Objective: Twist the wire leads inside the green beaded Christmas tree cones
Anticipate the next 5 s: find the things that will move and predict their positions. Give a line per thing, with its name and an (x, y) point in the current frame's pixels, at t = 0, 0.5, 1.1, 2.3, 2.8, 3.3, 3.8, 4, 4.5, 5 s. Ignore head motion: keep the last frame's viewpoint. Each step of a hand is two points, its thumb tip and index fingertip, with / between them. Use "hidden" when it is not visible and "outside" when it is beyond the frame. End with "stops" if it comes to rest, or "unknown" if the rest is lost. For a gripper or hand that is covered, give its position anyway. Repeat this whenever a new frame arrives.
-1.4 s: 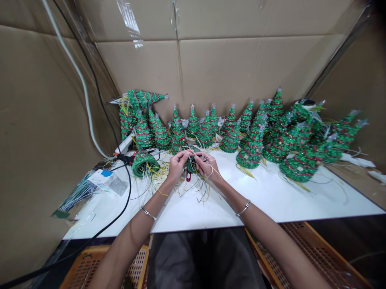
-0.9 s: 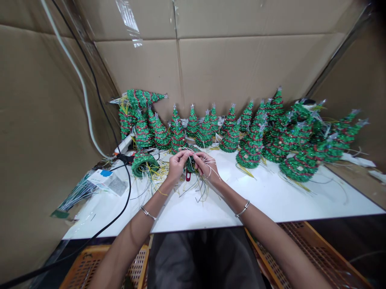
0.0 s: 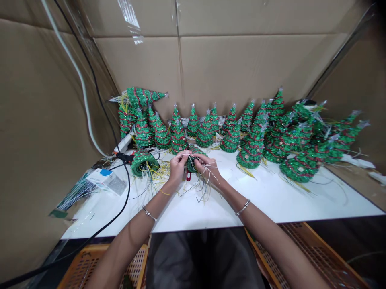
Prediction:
right hand: (195, 161)/(191, 156) (196, 163)/(190, 158) (195, 161)/(189, 157) (195, 163)/(189, 157) (195, 166)/(189, 157) (196, 155)/(193, 157) stops

